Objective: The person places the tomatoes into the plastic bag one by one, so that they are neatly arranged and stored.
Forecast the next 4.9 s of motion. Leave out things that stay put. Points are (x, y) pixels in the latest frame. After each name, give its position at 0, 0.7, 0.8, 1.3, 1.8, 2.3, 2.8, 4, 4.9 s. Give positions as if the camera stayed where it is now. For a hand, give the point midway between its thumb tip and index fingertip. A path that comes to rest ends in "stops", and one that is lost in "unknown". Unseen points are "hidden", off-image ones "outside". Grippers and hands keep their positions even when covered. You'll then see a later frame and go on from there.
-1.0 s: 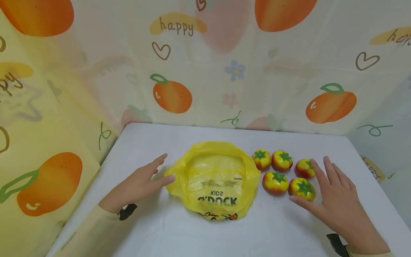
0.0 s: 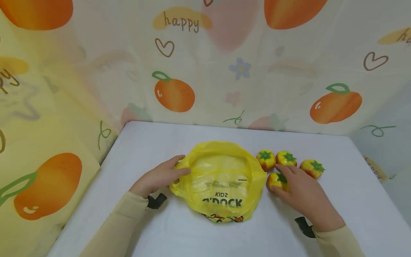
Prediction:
yellow-red tomato: (279, 184) (278, 183) (278, 183) (281, 177) (258, 151) (210, 158) (202, 167) (203, 166) (206, 165)
right hand: (267, 177) (265, 183) (266, 182) (267, 176) (246, 152) (200, 159) (191, 167) (194, 166) (208, 167)

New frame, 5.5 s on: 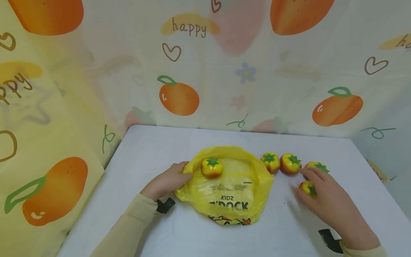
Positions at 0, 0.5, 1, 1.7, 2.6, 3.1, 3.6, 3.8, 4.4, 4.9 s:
yellow-red tomato: (310, 191) (311, 193) (310, 191) (304, 184) (242, 156) (238, 161) (235, 163) (234, 163) stops
right hand: (289, 181) (300, 189) (299, 191) (293, 182) (234, 154) (229, 160) (227, 162) stops

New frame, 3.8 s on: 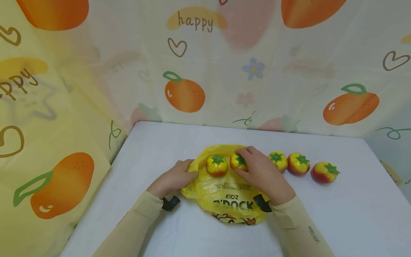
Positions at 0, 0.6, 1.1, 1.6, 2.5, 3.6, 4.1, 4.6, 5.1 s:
right hand: (231, 162) (230, 163) (230, 163) (230, 164) (237, 160) (268, 157) stops

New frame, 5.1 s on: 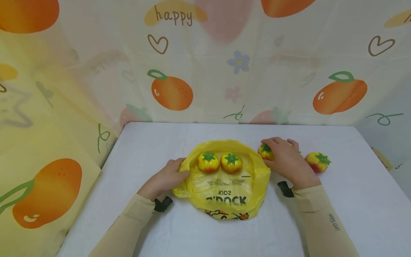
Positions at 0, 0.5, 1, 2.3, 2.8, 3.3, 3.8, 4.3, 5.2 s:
yellow-red tomato: (268, 151) (274, 147) (268, 149) (209, 179) (205, 183) (202, 187) stops
right hand: (257, 152) (263, 146) (258, 149) (197, 181) (193, 185) (191, 188) unknown

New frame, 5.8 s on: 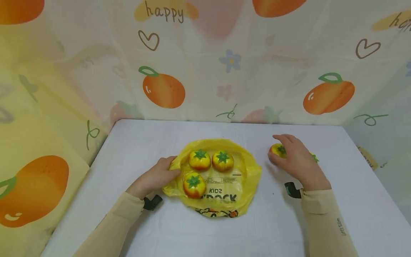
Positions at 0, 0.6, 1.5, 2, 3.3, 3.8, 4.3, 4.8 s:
yellow-red tomato: (279, 153) (278, 153) (276, 153) (275, 153) (253, 157) (227, 171) (218, 182) (216, 187)
right hand: (267, 145) (266, 149) (264, 151) (264, 151) (240, 156) (214, 173) (205, 183) (204, 188)

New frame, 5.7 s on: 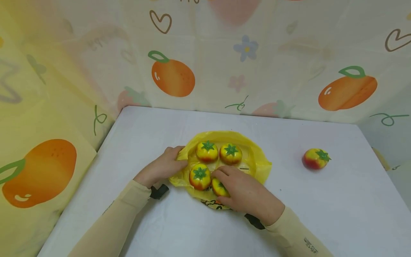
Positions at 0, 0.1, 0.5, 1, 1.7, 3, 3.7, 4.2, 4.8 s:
right hand: (210, 188) (210, 188) (209, 188) (226, 169) (290, 147) (303, 154) stops

